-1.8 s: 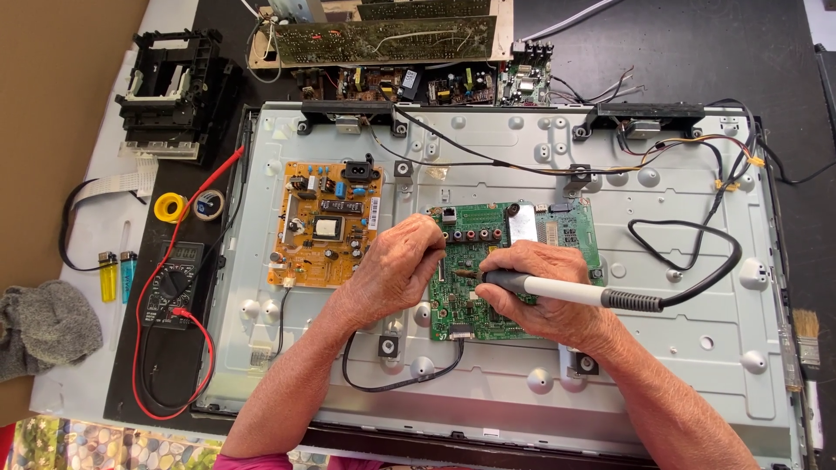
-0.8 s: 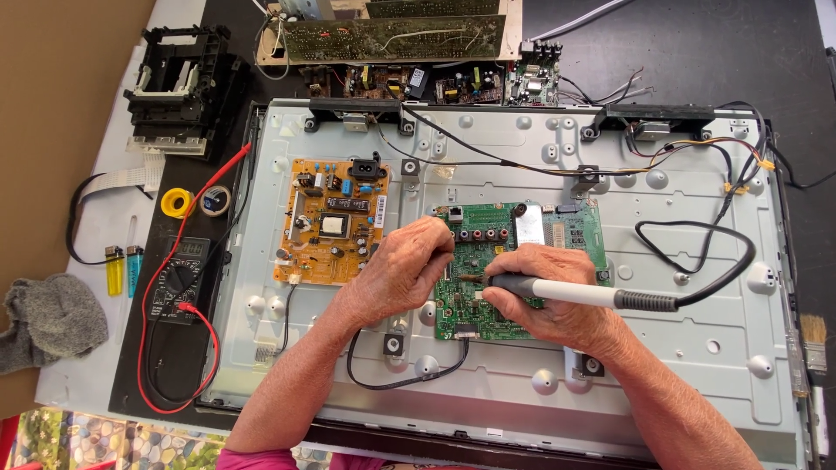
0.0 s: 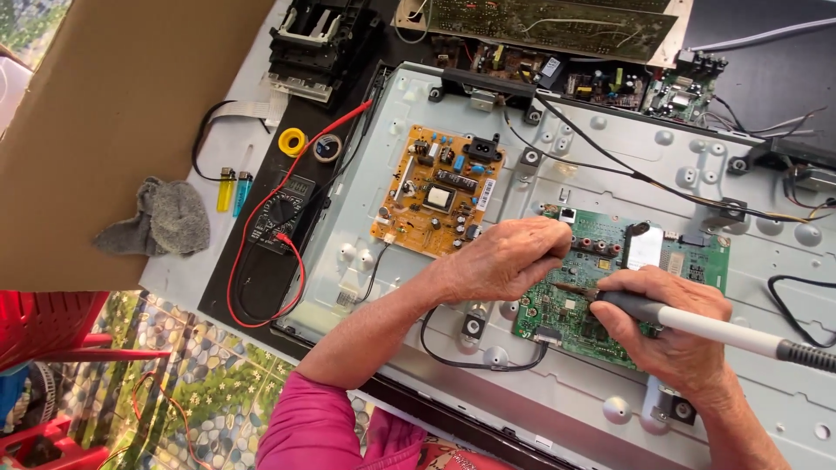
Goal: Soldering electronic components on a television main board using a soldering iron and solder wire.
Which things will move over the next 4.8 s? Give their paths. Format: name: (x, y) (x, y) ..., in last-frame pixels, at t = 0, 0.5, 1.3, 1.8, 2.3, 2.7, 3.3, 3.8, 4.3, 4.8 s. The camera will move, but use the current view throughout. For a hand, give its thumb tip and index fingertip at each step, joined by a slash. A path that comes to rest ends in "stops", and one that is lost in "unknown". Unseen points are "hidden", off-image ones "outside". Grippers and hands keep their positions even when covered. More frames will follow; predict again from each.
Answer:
white and grey soldering iron: (705, 326) (702, 330) (694, 323) (695, 321) (698, 321) (707, 318) (705, 318) (706, 319) (705, 318) (722, 319)
left hand: (557, 255)/(548, 259) (560, 256)/(560, 256) (559, 244)/(556, 247) (559, 240)/(556, 244) (558, 238)/(552, 242) (562, 244)/(559, 247) (563, 246)/(562, 249) (564, 250)/(563, 252) (565, 248)/(561, 252) (560, 242)/(556, 242)
right hand: (595, 300)/(605, 290) (597, 299)/(602, 287) (597, 289)/(604, 280) (596, 286)/(602, 274) (597, 283)/(604, 273) (606, 278)/(613, 271) stops

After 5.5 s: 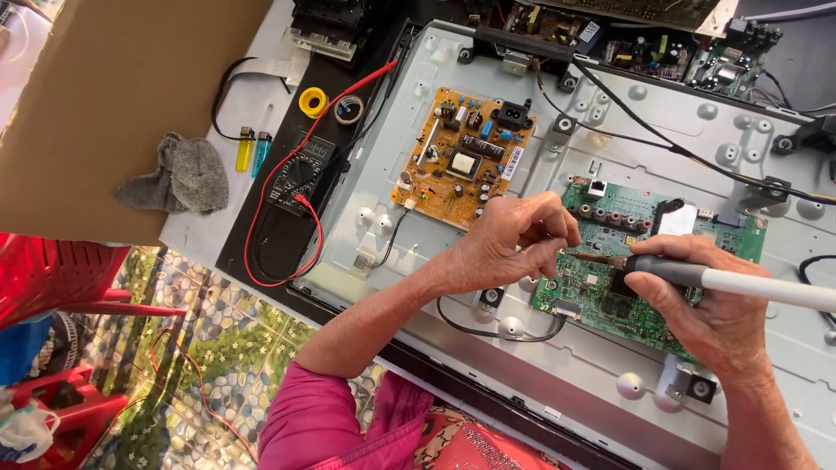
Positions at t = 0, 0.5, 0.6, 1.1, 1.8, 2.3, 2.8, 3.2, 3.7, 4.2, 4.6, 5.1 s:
white and grey soldering iron: (738, 283) (727, 290) (722, 288) (710, 294) (650, 258) (716, 296) (729, 290) (722, 291) (721, 298) (717, 297) stops
short piece of solder wire: (564, 251) (573, 249) (569, 249) (561, 242) (533, 232) (546, 240) (563, 250) stops
left hand: (565, 243)/(549, 243) (565, 243)/(566, 255) (565, 246)/(566, 249) (551, 243)/(561, 241) (525, 234)/(529, 224) (530, 230)/(542, 238) (553, 247)/(563, 248) (544, 242)/(555, 246) stops
right hand: (628, 275)/(638, 252) (620, 283)/(627, 256) (619, 282)/(626, 255) (621, 275)/(633, 249) (630, 273)/(637, 240) (615, 285)/(623, 257) (619, 272)/(622, 248) (613, 270)/(617, 245) stops

